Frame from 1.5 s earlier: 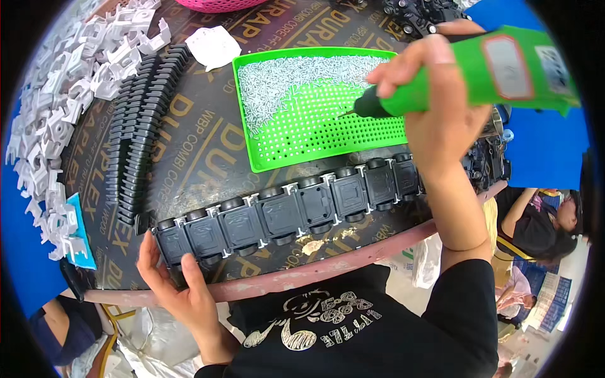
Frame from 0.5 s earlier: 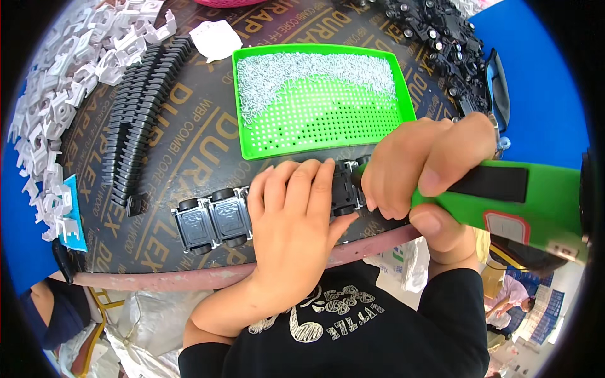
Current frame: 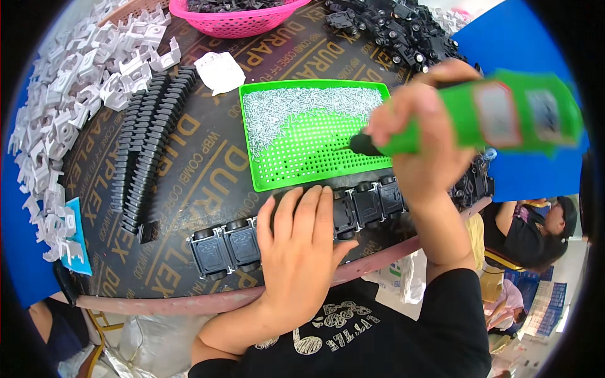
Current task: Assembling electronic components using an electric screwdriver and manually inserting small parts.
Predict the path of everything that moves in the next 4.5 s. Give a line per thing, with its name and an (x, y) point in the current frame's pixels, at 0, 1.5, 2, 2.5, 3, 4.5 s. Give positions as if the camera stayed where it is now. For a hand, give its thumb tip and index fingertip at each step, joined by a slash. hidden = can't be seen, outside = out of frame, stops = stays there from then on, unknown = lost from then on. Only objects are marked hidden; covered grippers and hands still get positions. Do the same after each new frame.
green electric screwdriver: (468, 118) (468, 214) (467, 237) (464, 250) (456, 255) (433, 101)
left hand: (348, 243)/(330, 196) (345, 239)/(318, 197) (333, 236)/(332, 222) (332, 231)/(327, 225) (337, 237)/(327, 219) (351, 238)/(324, 197)
right hand: (424, 92)/(434, 62) (446, 221)/(456, 169) (490, 262)/(509, 209) (490, 281)/(511, 224) (482, 288)/(505, 231) (375, 86)/(386, 66)

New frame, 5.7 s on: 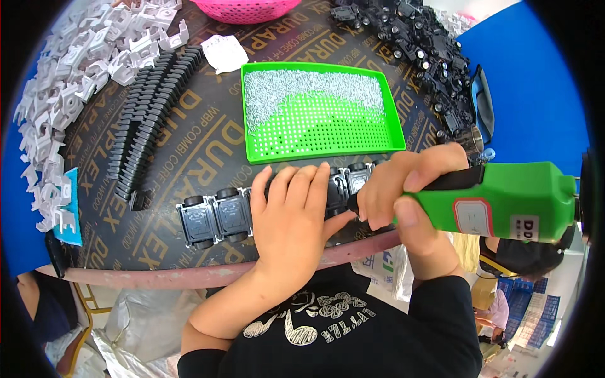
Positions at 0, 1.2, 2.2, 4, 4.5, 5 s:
green electric screwdriver: (468, 200) (425, 75) (463, 196) (438, 76) (466, 98) (468, 180)
row of black toy car chassis: (317, 196) (310, 197) (314, 196) (320, 195) (332, 194) (336, 193)
left hand: (340, 217)/(324, 169) (335, 221)/(324, 170) (330, 218)/(320, 169) (251, 237)/(201, 182) (280, 239)/(236, 180) (331, 224)/(310, 175)
right hand: (392, 208)/(419, 171) (371, 60)/(380, 44) (365, 201)/(387, 162) (375, 63)/(393, 51) (431, 69)/(439, 55) (429, 164)/(450, 126)

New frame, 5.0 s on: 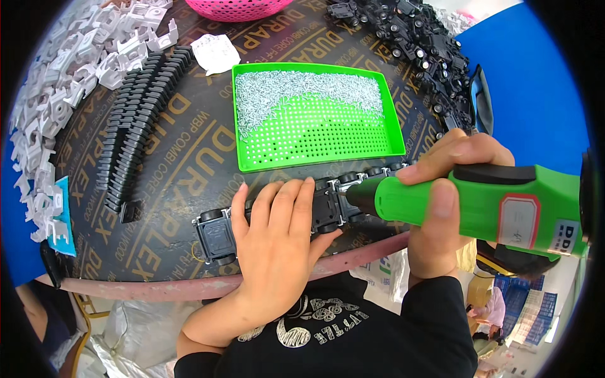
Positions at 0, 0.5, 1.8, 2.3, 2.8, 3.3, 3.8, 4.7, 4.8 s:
green electric screwdriver: (477, 203) (458, 185) (487, 203) (473, 221) (480, 202) (474, 234) (467, 234) (483, 157) (479, 140)
left hand: (328, 233)/(306, 184) (327, 235)/(307, 187) (329, 232)/(302, 186) (328, 231)/(300, 187) (327, 228)/(305, 191) (313, 222)/(311, 216) (325, 226)/(311, 193) (334, 233)/(312, 189) (335, 233)/(312, 188)
right hand: (439, 187)/(459, 141) (370, 172)/(404, 140) (445, 174)/(469, 120) (349, 235)/(390, 173) (464, 202)/(476, 137) (491, 262)/(513, 180) (472, 248)/(496, 161) (466, 103)/(463, 85) (444, 88)/(450, 73)

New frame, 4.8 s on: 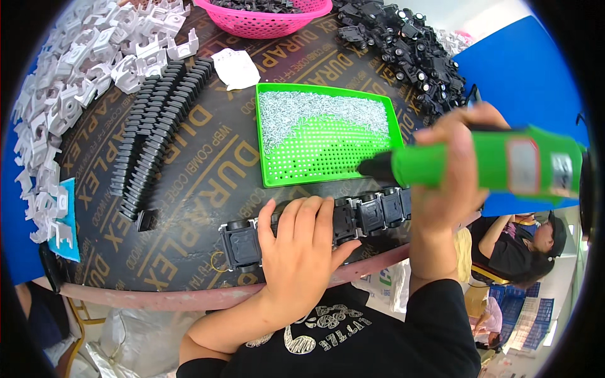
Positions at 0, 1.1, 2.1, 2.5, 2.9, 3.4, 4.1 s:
green electric screwdriver: (477, 162) (432, 115) (470, 246) (477, 217) (437, 109) (437, 108) (467, 232)
right hand: (453, 122)/(456, 106) (369, 101)/(388, 85) (392, 249)/(426, 212) (455, 191)/(460, 169) (380, 91)/(392, 78) (387, 93)/(401, 78) (408, 235)/(434, 197)

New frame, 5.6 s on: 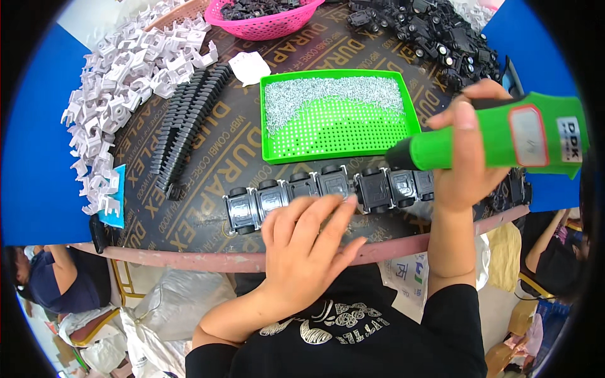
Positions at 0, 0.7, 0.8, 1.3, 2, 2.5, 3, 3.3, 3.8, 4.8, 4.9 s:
green electric screwdriver: (492, 137) (413, 59) (411, 56) (447, 64) (382, 162) (423, 136) (404, 75) (432, 90) (369, 165) (390, 177) (401, 184)
row of black toy car chassis: (353, 191) (356, 194) (356, 194) (354, 193) (354, 192) (361, 196) (362, 195) (363, 197) (361, 196) (367, 194) (367, 194)
left hand: (353, 248)/(357, 207) (319, 239)/(310, 186) (289, 236)/(263, 179) (309, 234)/(286, 182) (318, 227)/(302, 180) (319, 233)/(306, 183) (321, 233)/(305, 180) (320, 232)/(305, 182) (320, 229)/(306, 180) (320, 229)/(304, 188) (319, 221)/(313, 198)
right hand: (455, 102)/(464, 90) (345, 63)/(368, 44) (346, 64)/(368, 44) (375, 57)/(397, 34) (308, 182)/(342, 124) (366, 113)/(392, 89) (347, 70)/(363, 50) (380, 61)/(401, 39) (306, 191)/(356, 125) (404, 182)/(412, 96) (426, 180)/(425, 91)

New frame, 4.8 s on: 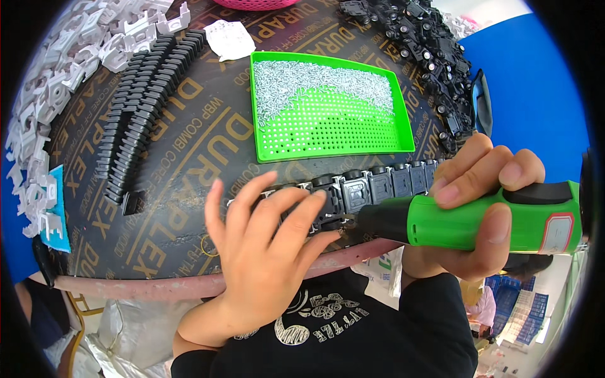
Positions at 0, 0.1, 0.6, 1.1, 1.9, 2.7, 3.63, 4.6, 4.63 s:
green electric screwdriver: (477, 220) (480, 224) (460, 88) (449, 86) (476, 210) (461, 94) (498, 194) (483, 195) (486, 185)
left hand: (322, 238)/(314, 197) (323, 230)/(323, 208) (280, 132)/(288, 93) (308, 242)/(304, 170) (315, 234)/(311, 183) (316, 235)/(315, 184) (316, 238)/(321, 174) stops
right hand: (493, 229)/(504, 158) (502, 226)/(510, 156) (396, 61)/(416, 50) (379, 62)/(399, 53) (411, 211)/(451, 149) (394, 66)/(419, 53) (492, 152)/(496, 112) (413, 206)/(438, 164) (440, 183)/(455, 142)

